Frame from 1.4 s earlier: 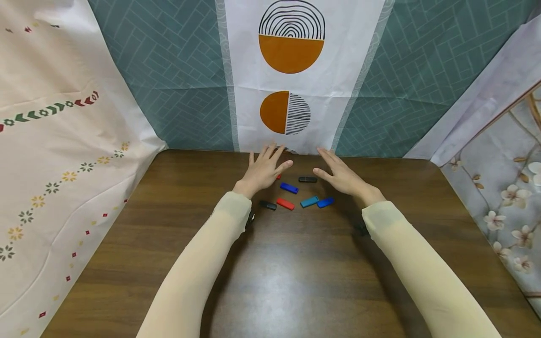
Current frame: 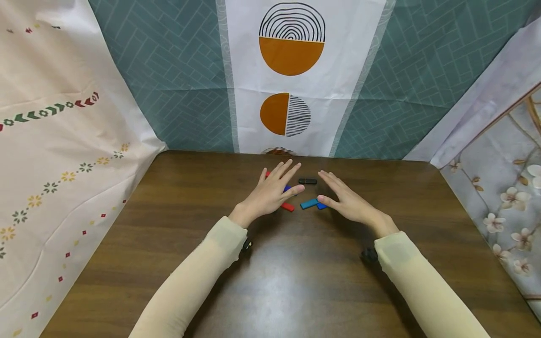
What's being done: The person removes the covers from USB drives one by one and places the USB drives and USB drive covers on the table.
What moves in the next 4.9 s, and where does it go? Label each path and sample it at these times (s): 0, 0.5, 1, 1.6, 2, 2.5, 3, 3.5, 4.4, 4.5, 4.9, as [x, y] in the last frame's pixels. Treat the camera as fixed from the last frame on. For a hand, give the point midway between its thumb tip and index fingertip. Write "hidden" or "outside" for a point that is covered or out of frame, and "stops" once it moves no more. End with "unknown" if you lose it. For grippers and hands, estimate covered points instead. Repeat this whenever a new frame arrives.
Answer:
blue USB drive: [324, 207] [324, 207] [324, 207] [324, 207] [324, 207] [326, 203] [327, 207] [325, 205] [316, 200] [314, 201] [303, 201]
blue USB cap: [319, 207] [319, 207] [319, 207] [319, 207] [319, 207] [319, 205] [319, 207] [318, 205] [308, 200] [306, 199] [295, 200]
left hand: [299, 176] [302, 185] [309, 194] [311, 198] unknown
right hand: [317, 184] [319, 197] [322, 200] [323, 202] [324, 202] [323, 205] [324, 207] [322, 206] [313, 202] [311, 202] [300, 202]

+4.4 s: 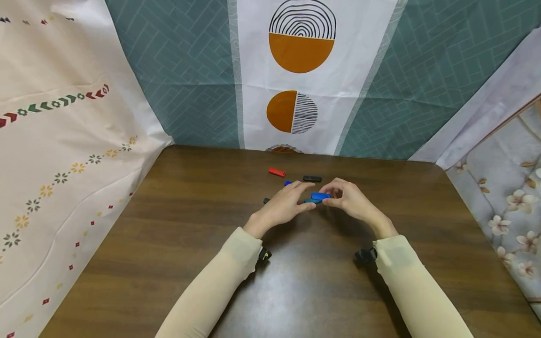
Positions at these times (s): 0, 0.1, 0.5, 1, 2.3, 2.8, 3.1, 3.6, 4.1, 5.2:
blue USB drive: [323, 196] [321, 196] [311, 196] [305, 197] stops
blue USB cap: [314, 196] [312, 195] [301, 196] [296, 196] [294, 202] [294, 197] stops
left hand: [313, 195] [311, 195] [302, 192] [294, 195] [295, 203] [295, 199] stops
right hand: [319, 199] [317, 199] [306, 198] [300, 198] [298, 204] [299, 200] stops

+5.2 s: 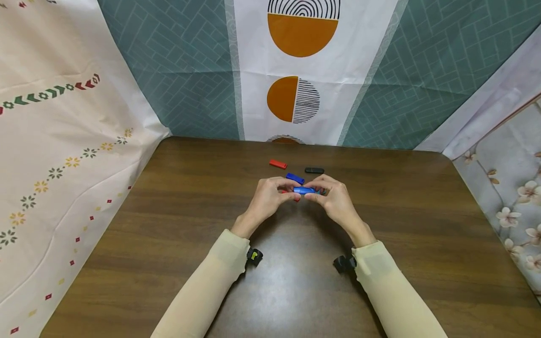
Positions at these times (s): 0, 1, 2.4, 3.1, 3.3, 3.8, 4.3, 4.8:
blue USB drive: [307, 191] [308, 189] hidden [315, 182] stops
blue USB cap: [297, 190] [298, 189] [288, 181] stops
left hand: [297, 192] [297, 191] [291, 185] stops

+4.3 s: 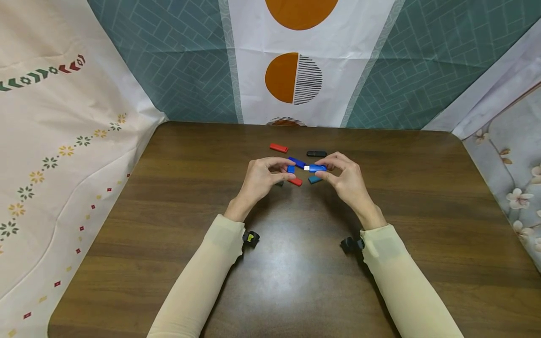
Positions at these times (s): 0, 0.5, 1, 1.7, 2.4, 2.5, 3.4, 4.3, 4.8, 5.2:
blue USB drive: [316, 168] [319, 169] [323, 167] [344, 148] [353, 138] [354, 139] [359, 145] [356, 151] stops
blue USB cap: [291, 170] [290, 168] [289, 161] [305, 146] [330, 138] [331, 138] [339, 145] [342, 150] stops
left hand: [293, 170] [291, 169] [290, 162] [305, 147] [331, 139] [332, 139] [340, 146] [342, 150] [340, 144] [333, 140]
right hand: [313, 170] [315, 170] [319, 165] [342, 147] [352, 138] [353, 138] [355, 145] [354, 151] [353, 145] [349, 144]

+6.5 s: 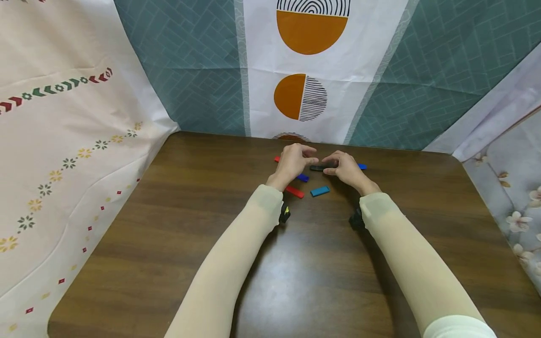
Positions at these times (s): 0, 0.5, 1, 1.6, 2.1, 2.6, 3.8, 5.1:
black USB drive: [320, 168] [320, 168] [319, 168] [317, 167] [314, 169] [315, 172] [315, 187] [315, 187]
black USB cap: [313, 168] [313, 168] [312, 167] [309, 165] [307, 167] [306, 171] [305, 186] [304, 189]
left hand: [316, 156] [309, 159] [306, 161] [304, 163] [301, 166] [302, 170] [301, 186] [305, 190]
right hand: [321, 166] [319, 168] [319, 169] [316, 167] [313, 169] [313, 173] [312, 189] [310, 190]

